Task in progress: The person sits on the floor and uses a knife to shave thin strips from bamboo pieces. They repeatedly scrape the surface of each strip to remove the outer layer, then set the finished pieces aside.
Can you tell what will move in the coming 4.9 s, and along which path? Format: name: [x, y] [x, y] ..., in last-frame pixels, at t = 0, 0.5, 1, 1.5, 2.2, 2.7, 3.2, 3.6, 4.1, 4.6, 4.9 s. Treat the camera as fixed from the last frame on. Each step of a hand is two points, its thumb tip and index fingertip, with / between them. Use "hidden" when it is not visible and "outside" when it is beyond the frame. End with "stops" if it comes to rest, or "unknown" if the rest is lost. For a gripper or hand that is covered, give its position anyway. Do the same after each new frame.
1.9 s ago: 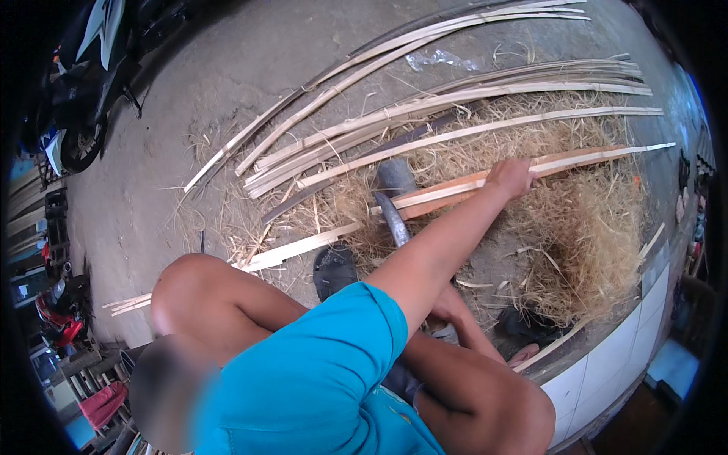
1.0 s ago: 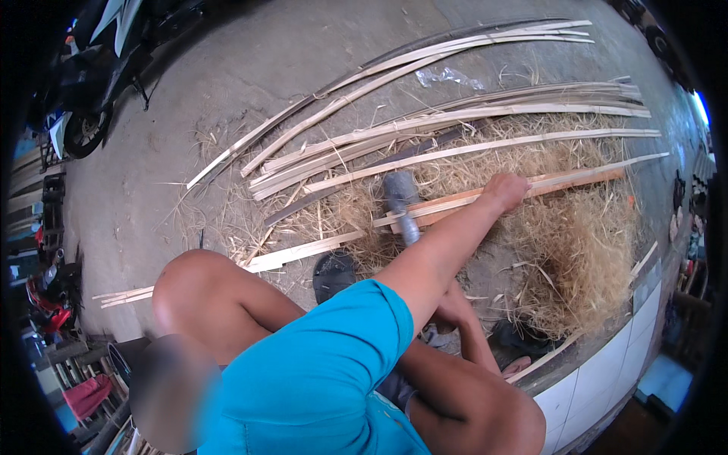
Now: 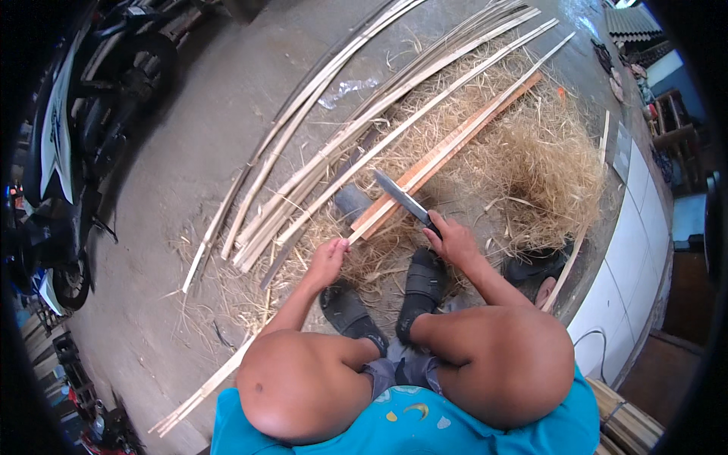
large knife with dark handle: [414, 208] [367, 250] [472, 184] [495, 163] [455, 179] [431, 198] [382, 230] [419, 205] [496, 158] [460, 168] [509, 161]
single long pale bamboo strip: [438, 159] [405, 175] [408, 196] [394, 192] [387, 206] [390, 207] [381, 210] [382, 214] [364, 222] [365, 219] [359, 229]
left hand: [345, 242]/[347, 253] [336, 249]/[335, 253] [341, 255]/[332, 259] [327, 255]/[328, 274] [300, 292]/[301, 305] [328, 266]/[325, 271] [324, 263]/[321, 279] [310, 272]/[307, 289] [284, 304]/[278, 313] [313, 272]/[302, 276] [306, 285]/[300, 291]
right hand: [423, 231]/[428, 220] [432, 210]/[437, 202] [470, 200]/[474, 193] [480, 185]/[482, 185] [460, 197]/[463, 190] [439, 223]/[444, 217] [405, 253]/[403, 236] [442, 227]/[444, 217] [488, 180]/[489, 180] [464, 192]/[469, 184] [504, 178]/[510, 176]

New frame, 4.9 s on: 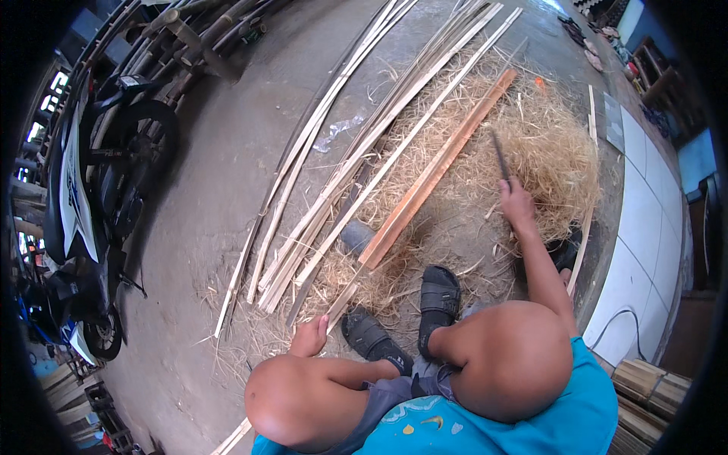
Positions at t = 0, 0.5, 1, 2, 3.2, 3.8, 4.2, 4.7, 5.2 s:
large knife with dark handle: [503, 166] [409, 231] [447, 199] [384, 264] [430, 209] [381, 267] [383, 267] [499, 160] [497, 160]
single long pale bamboo strip: [371, 258] [370, 259] [368, 266] [365, 268] [360, 277] [353, 279] [355, 284] [346, 298] [344, 299]
left hand: [329, 316]/[325, 323] [332, 307]/[334, 321] [324, 324]/[328, 331] [351, 288]/[344, 294] [337, 308]/[333, 312] [344, 294]/[345, 305] [347, 295]/[347, 310] [332, 313]/[332, 325] [340, 309]/[338, 316]
right hand: [501, 184]/[507, 180] [428, 249]/[427, 234] [468, 217]/[471, 205] [410, 287]/[410, 267] [441, 229]/[442, 211] [413, 279]/[411, 266] [418, 263]/[416, 247] [491, 187]/[494, 181] [493, 181]/[497, 180]

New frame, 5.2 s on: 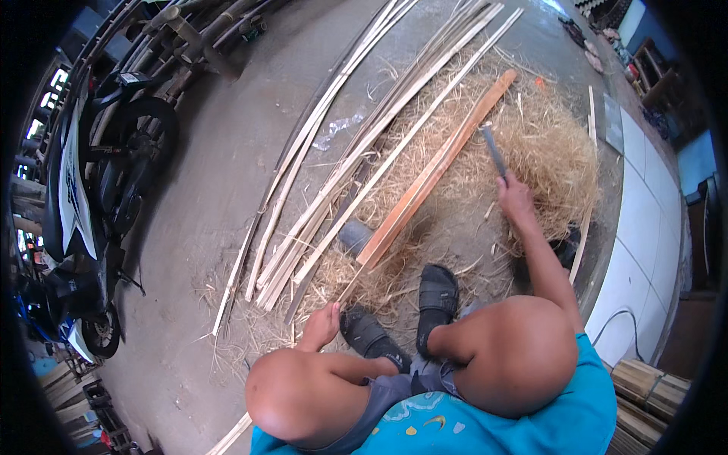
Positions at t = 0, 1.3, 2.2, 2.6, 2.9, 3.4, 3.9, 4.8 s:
large knife with dark handle: [497, 158] [486, 161] [470, 179] [460, 185] [384, 286] [409, 238] [411, 240] [416, 226]
single long pale bamboo strip: [342, 296] [338, 299] [328, 318] [320, 328] [340, 303] [324, 325] [321, 326] [249, 392]
left hand: [339, 305]/[337, 313] [334, 305]/[334, 315] [320, 323]/[321, 334] [313, 329]/[314, 341] [349, 296]/[345, 298] [324, 317]/[326, 335] [328, 309]/[328, 324] [295, 343]/[294, 346]
right hand: [493, 180]/[497, 178] [491, 186]/[493, 181] [473, 197]/[475, 186] [470, 202]/[472, 191] [417, 288]/[414, 271] [436, 253]/[436, 239] [432, 259]/[428, 241] [414, 235]/[379, 214]

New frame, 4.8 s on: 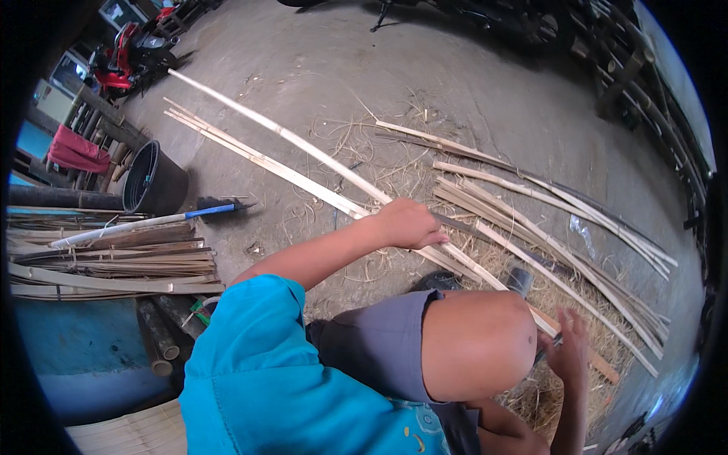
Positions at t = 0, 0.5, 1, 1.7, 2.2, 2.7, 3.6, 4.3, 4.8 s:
large knife with dark handle: [556, 339] [547, 355] stops
single long pale bamboo strip: [384, 199] [325, 185] stops
bunch of pale split bamboo strips: [321, 192] [315, 191] [314, 200] [289, 195] [438, 179] [553, 241] [624, 314] [637, 309] [642, 318]
left hand: [444, 243]/[427, 236] [328, 194]/[315, 200] [313, 190]/[304, 198] [265, 164]/[264, 163] [457, 182]/[475, 184] [491, 254]/[487, 236] [455, 234]/[452, 211] [502, 248]/[479, 235] [516, 240]/[497, 237]
right hand: [548, 338]/[564, 309] [496, 309]/[498, 305] [502, 314]/[504, 310] [528, 301]/[531, 294] [519, 293]/[528, 267] [628, 260]/[609, 247] [681, 330]/[664, 317] [655, 292]/[638, 285] [655, 298]/[653, 282]

